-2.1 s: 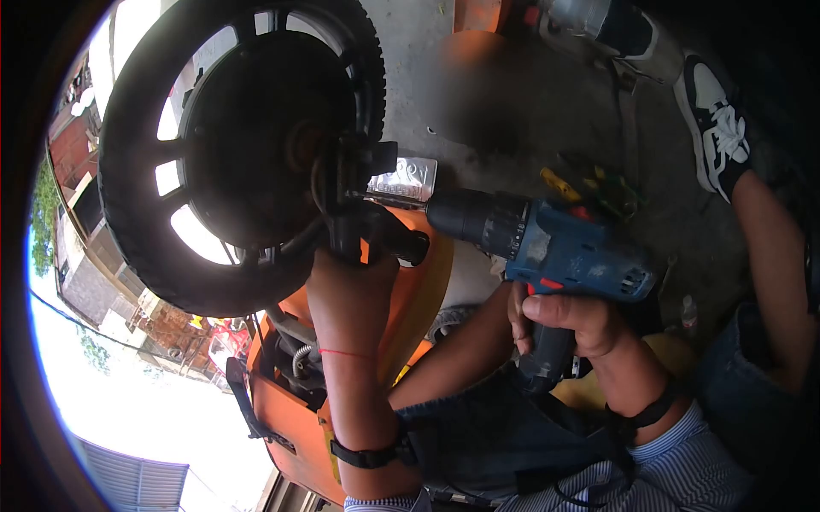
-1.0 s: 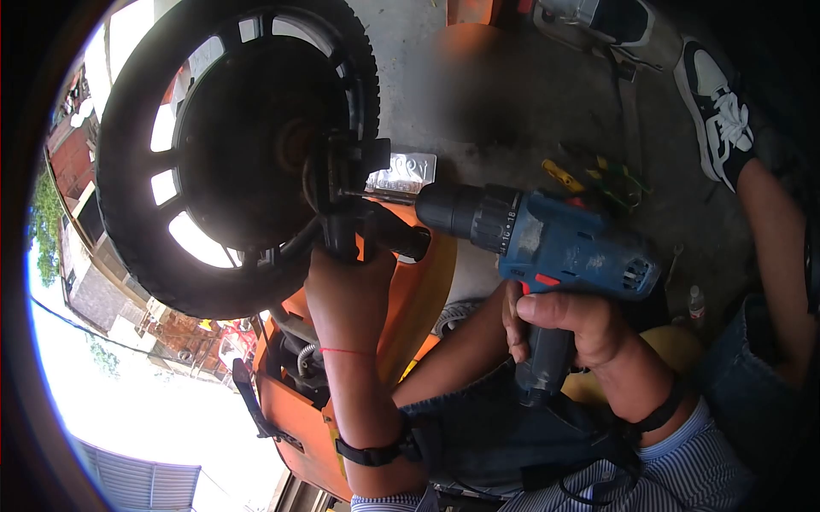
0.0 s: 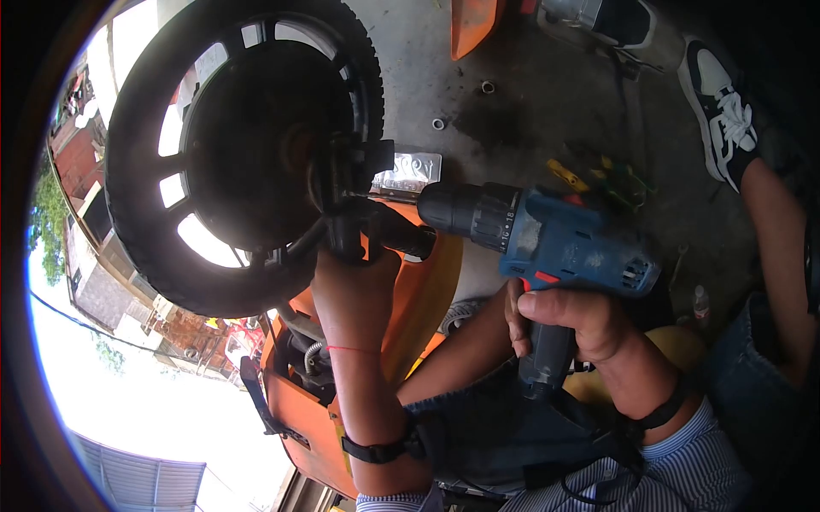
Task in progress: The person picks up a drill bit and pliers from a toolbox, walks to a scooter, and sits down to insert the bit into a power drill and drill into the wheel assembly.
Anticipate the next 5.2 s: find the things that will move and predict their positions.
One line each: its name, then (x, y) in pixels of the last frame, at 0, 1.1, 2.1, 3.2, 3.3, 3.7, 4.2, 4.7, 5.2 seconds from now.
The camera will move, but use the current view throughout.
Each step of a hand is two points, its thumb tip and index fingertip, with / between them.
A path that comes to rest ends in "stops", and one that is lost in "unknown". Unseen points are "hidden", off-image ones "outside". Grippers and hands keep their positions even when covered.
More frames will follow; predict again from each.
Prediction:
blue cordless power drill: (543, 242) (545, 237) (540, 237) (540, 232) (540, 233) (538, 232) (537, 231) (546, 224) (549, 220)
left hand: (385, 250)/(359, 247) (383, 249)/(359, 247) (385, 247)/(359, 244) (383, 243)/(356, 245) (385, 243)/(358, 244) (384, 243)/(357, 243) (386, 240)/(357, 242) (387, 237)/(358, 244) (383, 233)/(371, 226)
right hand: (531, 301)/(521, 309) (535, 298)/(517, 298) (530, 297)/(513, 300) (527, 292)/(512, 284) (527, 291)/(514, 286) (526, 290)/(513, 283) (524, 284)/(513, 283) (536, 289)/(511, 266) (542, 286)/(501, 265)

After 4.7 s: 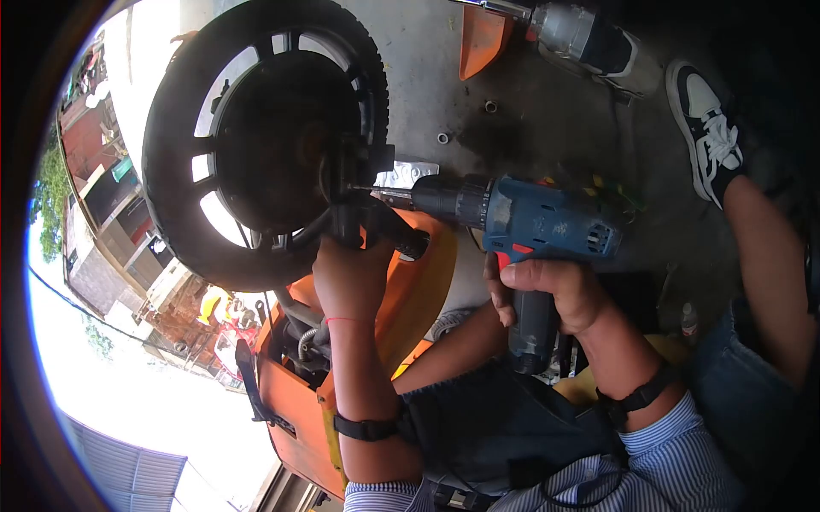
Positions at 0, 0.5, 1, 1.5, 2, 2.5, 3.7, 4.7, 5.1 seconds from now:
blue cordless power drill: (523, 223) (525, 220) (566, 281) (561, 293) (556, 303) (537, 298) (537, 302) (557, 272) (557, 271)
left hand: (385, 234)/(359, 239) (383, 228)/(372, 222) (412, 262)/(395, 257) (400, 274)/(389, 265) (386, 283)/(382, 268) (386, 272)/(383, 263) (382, 285)/(379, 264) (383, 283)/(375, 259) (385, 283)/(377, 256)
right hand: (511, 277)/(491, 259) (517, 275)/(484, 258) (546, 330)/(514, 308) (542, 335)/(519, 315) (508, 324)/(535, 314) (492, 319)/(528, 315) (500, 328)/(529, 314) (520, 302)/(544, 292) (518, 301)/(548, 288)

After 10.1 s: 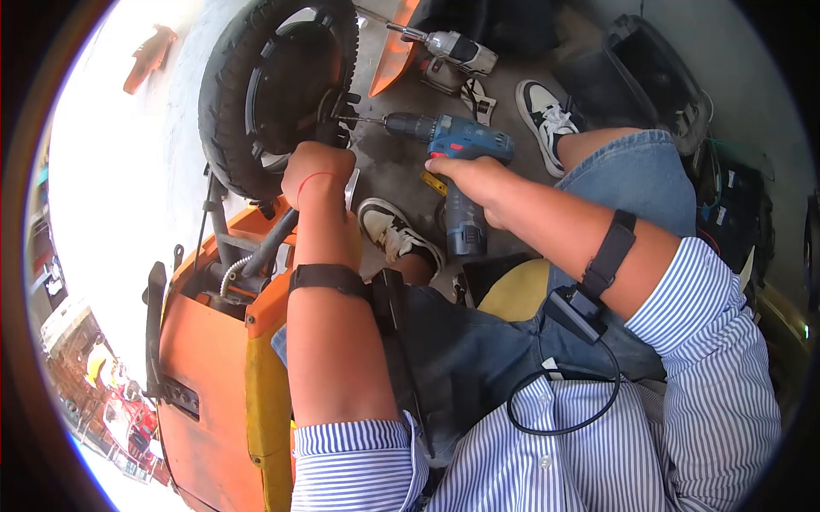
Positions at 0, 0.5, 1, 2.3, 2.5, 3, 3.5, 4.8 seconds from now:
blue cordless power drill: (456, 141) (460, 127) (450, 131) (441, 156) (442, 154) (440, 160) (443, 161) (459, 160)
left hand: (337, 164)/(329, 165) (339, 163)/(328, 170) (344, 158)/(329, 170) (343, 164)/(330, 162) (345, 163)/(332, 161) (345, 163)/(334, 160) (346, 161)/(331, 160) (353, 169)/(339, 177)
right hand: (428, 162)/(444, 178) (462, 162)/(434, 149) (456, 152)/(436, 139) (443, 175)/(438, 163) (444, 174)/(438, 162) (442, 179)/(436, 168) (442, 165)/(426, 147) (445, 158)/(438, 152)

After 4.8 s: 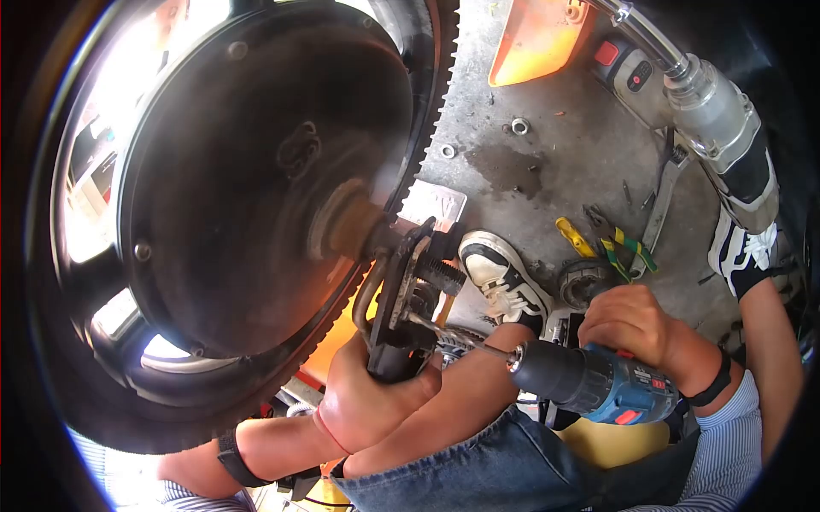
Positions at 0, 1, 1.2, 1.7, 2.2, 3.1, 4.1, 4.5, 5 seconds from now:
left hand: (436, 368)/(417, 350) (437, 371)/(414, 354) (435, 368)/(412, 358) (436, 368)/(410, 350) (436, 368)/(416, 367) (430, 368)/(407, 367) (431, 365)/(409, 359) (436, 365)/(418, 357) (438, 360)/(420, 345)
right hand: (594, 349)/(590, 333) (589, 346)/(583, 333) (587, 341)/(581, 328) (586, 347)/(579, 336) (586, 349)/(581, 338) (585, 362)/(579, 347) (590, 347)/(583, 335) (598, 341)/(590, 330) (605, 339)/(598, 323)

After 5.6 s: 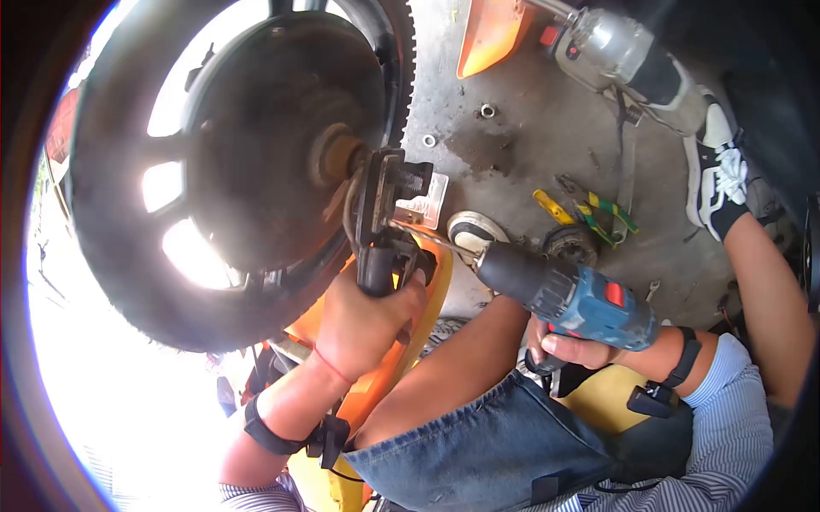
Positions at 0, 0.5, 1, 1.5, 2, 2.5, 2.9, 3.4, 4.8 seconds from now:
blue cordless power drill: (574, 298) (564, 338) (570, 331) (574, 329) (603, 324) (593, 309) (584, 315) (577, 314) (583, 324)
left hand: (422, 279)/(417, 290) (400, 280)/(397, 297) outside/(259, 473) unknown
right hand: (548, 346)/(543, 347) (547, 370)/(535, 362) (552, 356)/(538, 354) (559, 356)/(539, 354) (573, 370)/(554, 363) (567, 359)/(547, 350) (558, 364)/(540, 358) (555, 362)/(535, 354) (559, 367)/(538, 363)

